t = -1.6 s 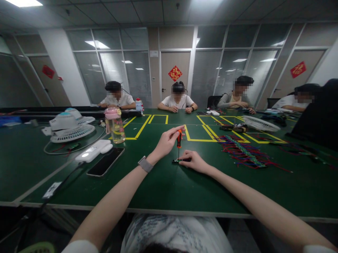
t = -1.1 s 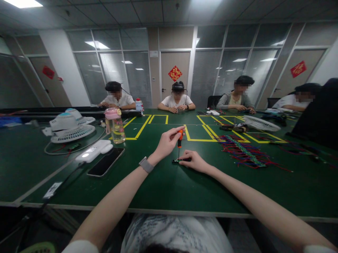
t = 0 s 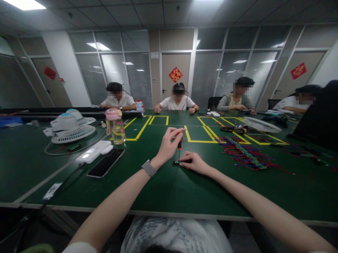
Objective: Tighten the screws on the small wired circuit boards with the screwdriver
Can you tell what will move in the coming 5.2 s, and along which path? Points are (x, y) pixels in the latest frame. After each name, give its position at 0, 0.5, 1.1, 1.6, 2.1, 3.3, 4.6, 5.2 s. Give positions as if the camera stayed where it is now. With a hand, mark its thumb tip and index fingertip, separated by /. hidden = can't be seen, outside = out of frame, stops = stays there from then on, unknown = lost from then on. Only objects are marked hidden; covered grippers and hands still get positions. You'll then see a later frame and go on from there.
left hand: (183, 135)/(186, 132) (179, 133)/(184, 128) (179, 134)/(182, 128) (181, 135)/(182, 129) (182, 136)/(184, 131) (182, 136)/(183, 129) (180, 135)/(182, 130) (178, 133)/(181, 126)

